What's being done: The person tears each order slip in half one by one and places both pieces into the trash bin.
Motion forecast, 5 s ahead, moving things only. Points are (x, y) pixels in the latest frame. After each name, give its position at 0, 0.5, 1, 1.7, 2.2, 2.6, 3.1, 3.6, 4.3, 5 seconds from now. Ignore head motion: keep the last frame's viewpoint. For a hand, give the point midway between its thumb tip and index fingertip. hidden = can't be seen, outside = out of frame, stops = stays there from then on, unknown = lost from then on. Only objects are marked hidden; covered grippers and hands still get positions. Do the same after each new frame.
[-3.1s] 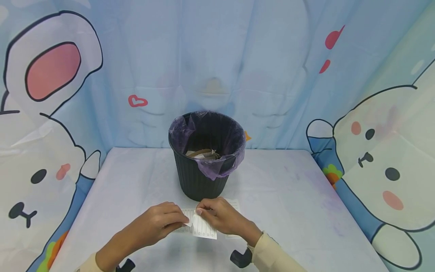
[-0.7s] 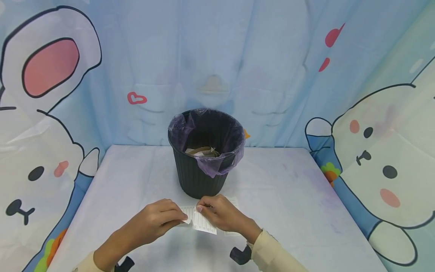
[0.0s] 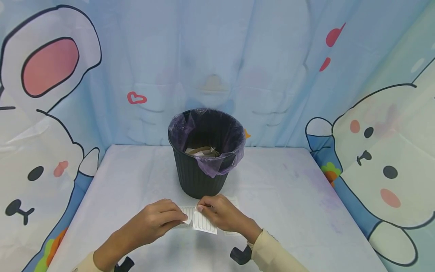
white printed order slip: (196, 221) (196, 220) (197, 220) (197, 220) (199, 221) (208, 208) (224, 154) (222, 134) hidden hidden
left hand: (198, 220) (198, 220) (199, 220) (198, 219) (196, 217) (195, 195) (198, 142) (203, 129) (205, 134) (179, 169)
right hand: (211, 208) (211, 208) (211, 207) (212, 206) (214, 206) (219, 197) (238, 142) (236, 123) (239, 132) (249, 188)

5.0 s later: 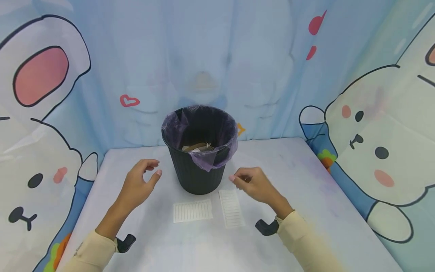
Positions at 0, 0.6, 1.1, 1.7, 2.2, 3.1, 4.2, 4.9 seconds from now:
white printed order slip: (193, 210) (193, 210) (192, 210) (193, 211) (192, 209) (189, 218) stops
left hand: (174, 166) (177, 193) (177, 197) (187, 200) (196, 204) (199, 210) (202, 208) (201, 206)
right hand: (244, 180) (224, 198) (222, 199) (222, 199) (222, 200) (212, 202) (207, 205) (205, 203)

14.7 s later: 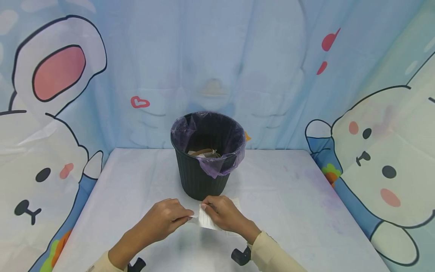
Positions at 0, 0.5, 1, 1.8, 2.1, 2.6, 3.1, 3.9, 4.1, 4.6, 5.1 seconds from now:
white printed order slip: (201, 219) (201, 219) (201, 219) (202, 219) (201, 218) (202, 218) (202, 217) (202, 217) (203, 218) (206, 219) (212, 203)
left hand: (204, 215) (205, 215) (205, 214) (204, 215) (204, 215) (204, 215) (203, 215) (204, 216) (204, 216) (204, 215) (199, 183)
right hand: (215, 205) (215, 205) (215, 205) (215, 204) (215, 204) (215, 203) (216, 203) (216, 203) (217, 203) (217, 203) (222, 189)

